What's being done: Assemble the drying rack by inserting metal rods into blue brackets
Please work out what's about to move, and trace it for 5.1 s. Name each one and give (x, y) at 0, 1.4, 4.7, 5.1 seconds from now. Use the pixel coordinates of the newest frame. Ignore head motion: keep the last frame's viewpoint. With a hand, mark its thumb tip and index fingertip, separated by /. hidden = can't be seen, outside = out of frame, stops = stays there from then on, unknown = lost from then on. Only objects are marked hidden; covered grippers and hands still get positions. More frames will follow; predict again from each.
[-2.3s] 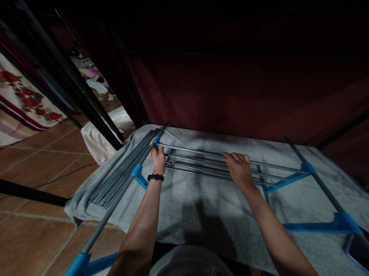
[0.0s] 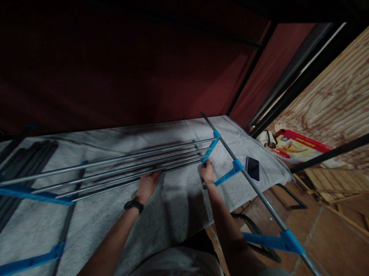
metal drying rack with blue brackets: (141, 168) (138, 170) (149, 168) (145, 169)
left hand: (158, 176)/(162, 172) (155, 178)/(160, 174) (71, 207)/(68, 204) (27, 213)/outside
right hand: (204, 167)/(202, 162) (201, 168)/(201, 161) (198, 167)/(201, 164) (202, 163)/(210, 155)

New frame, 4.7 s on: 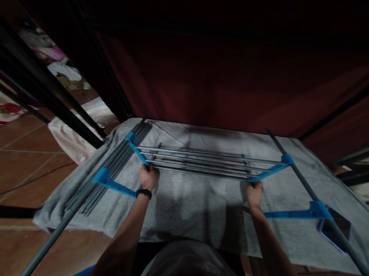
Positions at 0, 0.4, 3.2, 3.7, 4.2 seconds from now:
left hand: (153, 166)/(152, 164) (141, 159)/(131, 149) (148, 142)/(145, 141) unknown
right hand: (249, 182)/(252, 181) (256, 181)/(268, 176) (271, 142)/(269, 138) (281, 159)/(278, 158) (279, 162)/(278, 159)

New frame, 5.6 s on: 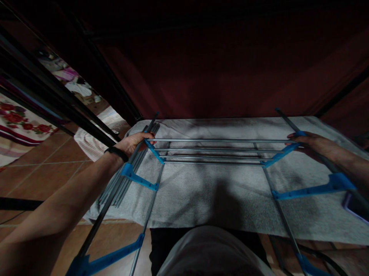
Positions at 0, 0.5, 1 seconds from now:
left hand: (154, 141)/(153, 137) (154, 142)/(153, 138) (156, 133)/(155, 133)

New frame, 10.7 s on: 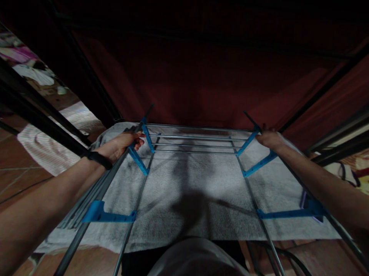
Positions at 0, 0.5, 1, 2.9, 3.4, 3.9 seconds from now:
left hand: (143, 135)/(145, 137) (123, 162)/(125, 164) unknown

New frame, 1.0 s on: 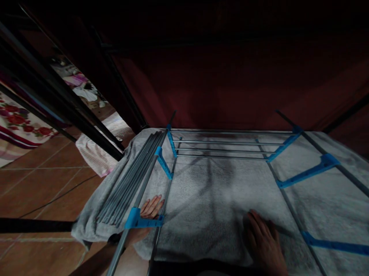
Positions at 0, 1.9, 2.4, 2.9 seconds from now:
right hand: (249, 235)/(244, 222) (249, 227)/(245, 212) (249, 227)/(246, 212) (247, 225)/(246, 210)

